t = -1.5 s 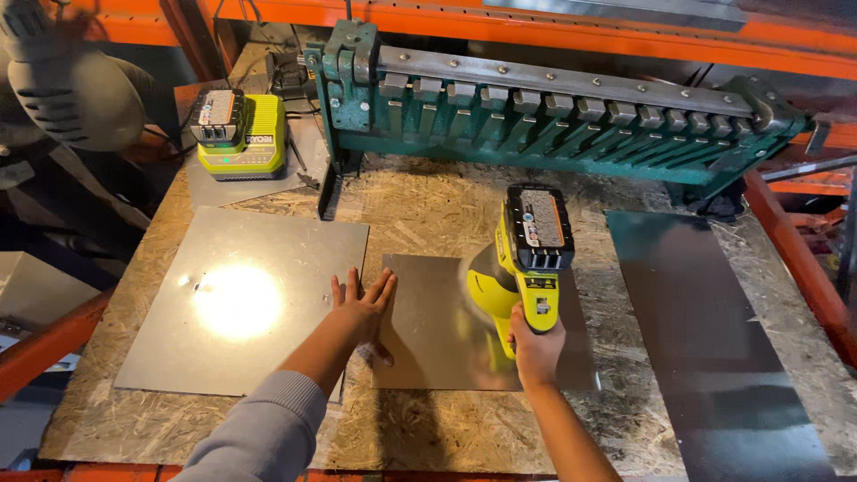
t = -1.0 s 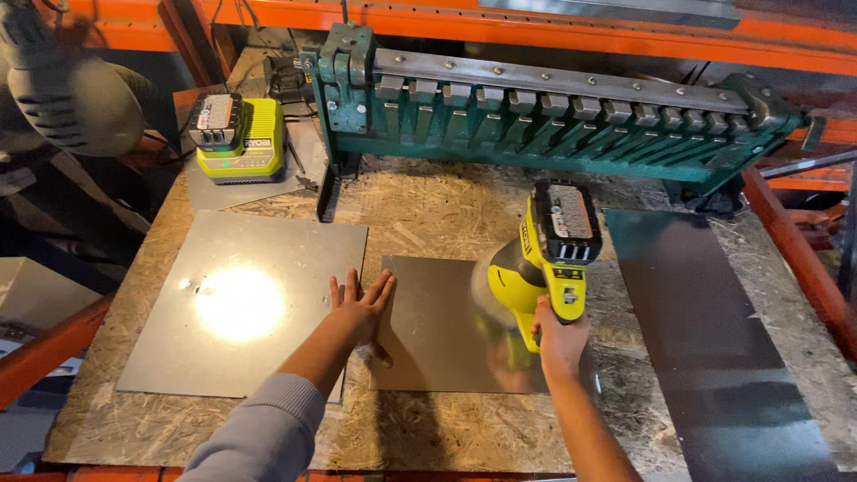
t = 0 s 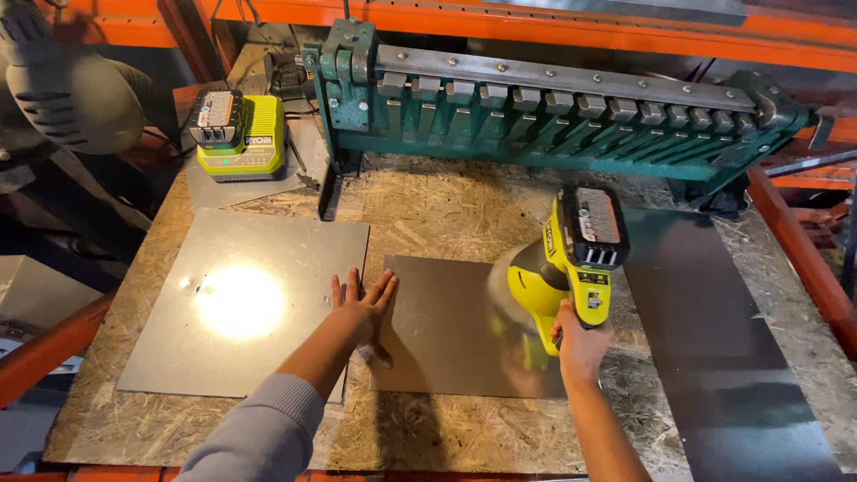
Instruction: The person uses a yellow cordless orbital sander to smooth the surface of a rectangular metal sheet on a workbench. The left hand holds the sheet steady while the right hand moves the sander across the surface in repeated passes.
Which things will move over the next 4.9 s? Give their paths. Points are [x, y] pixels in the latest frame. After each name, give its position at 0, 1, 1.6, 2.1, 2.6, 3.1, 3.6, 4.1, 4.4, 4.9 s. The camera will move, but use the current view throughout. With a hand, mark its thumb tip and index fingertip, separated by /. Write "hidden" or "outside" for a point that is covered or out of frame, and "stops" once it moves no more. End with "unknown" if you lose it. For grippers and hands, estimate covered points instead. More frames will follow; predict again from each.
yellow cordless orbital sander: [568, 266] [593, 274] [603, 283] [606, 287] [578, 294] [543, 289] [522, 290] [485, 288] [494, 292] [469, 293]
right hand: [563, 305]/[565, 307] [587, 314]/[590, 320] [583, 327]/[582, 338] [588, 330]/[592, 338] [560, 339]/[559, 350] [534, 338]/[535, 342] [506, 341]/[510, 350] [477, 343]/[479, 350] [480, 346]/[484, 360] [465, 354]/[474, 362]

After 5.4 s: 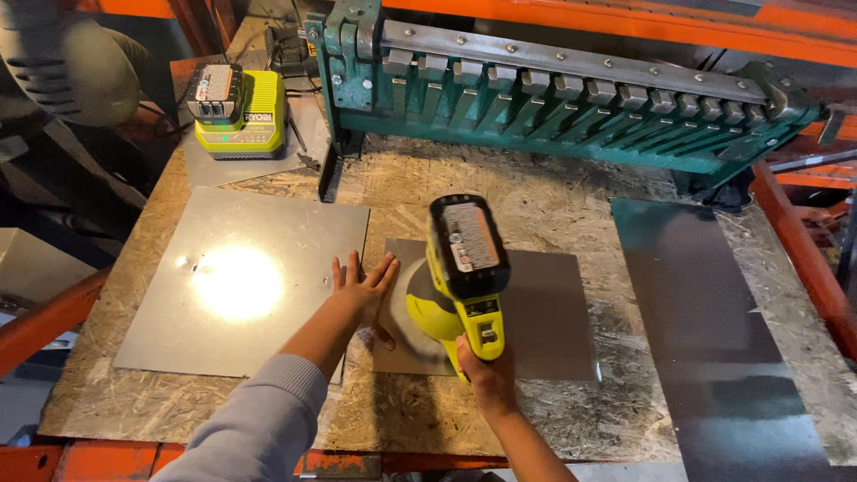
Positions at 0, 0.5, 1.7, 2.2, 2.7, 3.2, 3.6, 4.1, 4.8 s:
yellow cordless orbital sander: [461, 283] [467, 295] [467, 322] [511, 319] [491, 323] [529, 317] [533, 319] [556, 314] [576, 319]
right hand: [462, 343]/[465, 353] [463, 358]/[470, 377] [480, 386]/[485, 387] [512, 383]/[509, 391] [503, 385]/[505, 403] [536, 374]/[535, 379] [536, 375]/[536, 389] [555, 375]/[554, 380] [578, 371]/[598, 369]

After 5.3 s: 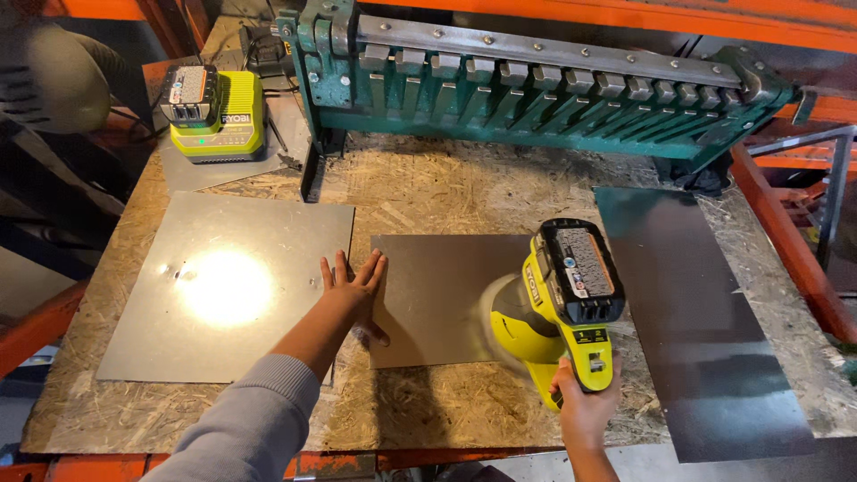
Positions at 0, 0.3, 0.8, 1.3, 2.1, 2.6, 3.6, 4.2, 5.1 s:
yellow cordless orbital sander: [558, 308] [575, 307] [550, 301] [574, 304] [565, 310] [563, 302] [576, 293] [578, 273] [549, 264]
right hand: [560, 365]/[585, 352] [575, 358]/[598, 353] [556, 357]/[578, 349] [576, 355]/[597, 351] [567, 361]/[594, 349] [566, 353]/[588, 354] [576, 347]/[595, 335] [578, 319]/[601, 320] [548, 312]/[568, 300]

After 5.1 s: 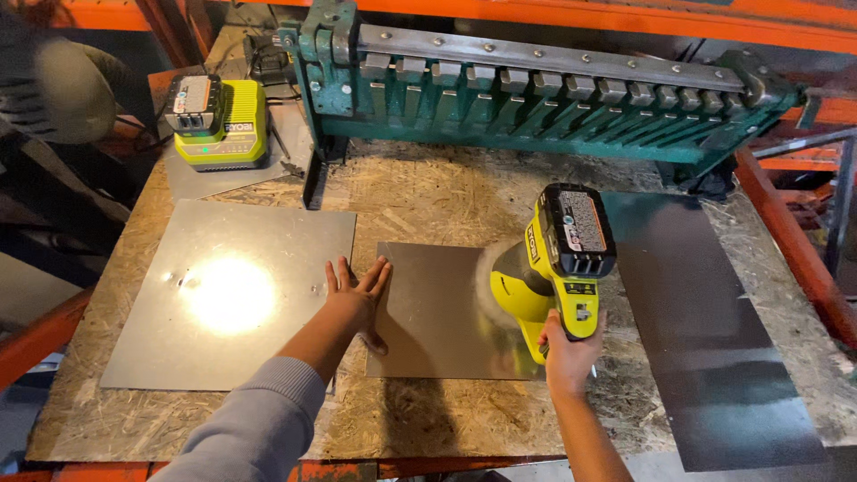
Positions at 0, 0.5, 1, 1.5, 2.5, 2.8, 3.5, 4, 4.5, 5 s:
yellow cordless orbital sander: [554, 270] [534, 260] [562, 261] [534, 261] [481, 270] [496, 266] [489, 261] [476, 241] [501, 242] [478, 262]
right hand: [553, 319]/[574, 307] [533, 301]/[582, 294] [550, 299]/[592, 291] [531, 304]/[571, 288] [485, 315]/[493, 322] [491, 310]/[497, 319] [479, 306]/[487, 313] [467, 284]/[473, 297] [489, 283]/[495, 290] [480, 308]/[488, 315]

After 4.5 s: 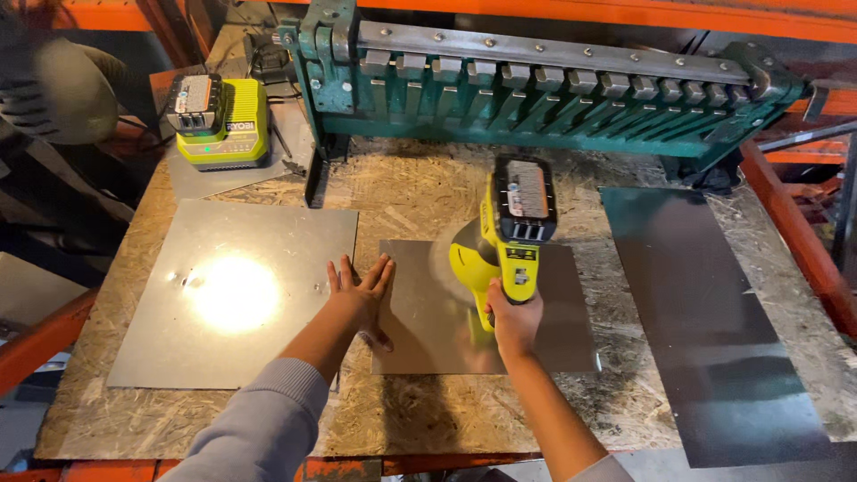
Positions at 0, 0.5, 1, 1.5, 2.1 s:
yellow cordless orbital sander: [503, 240] [481, 260] [540, 258] [581, 267] [644, 299]
right hand: [492, 280]/[498, 287] [483, 306]/[491, 312] [530, 300]/[533, 308] [567, 309]/[569, 315] [626, 338]/[626, 341]

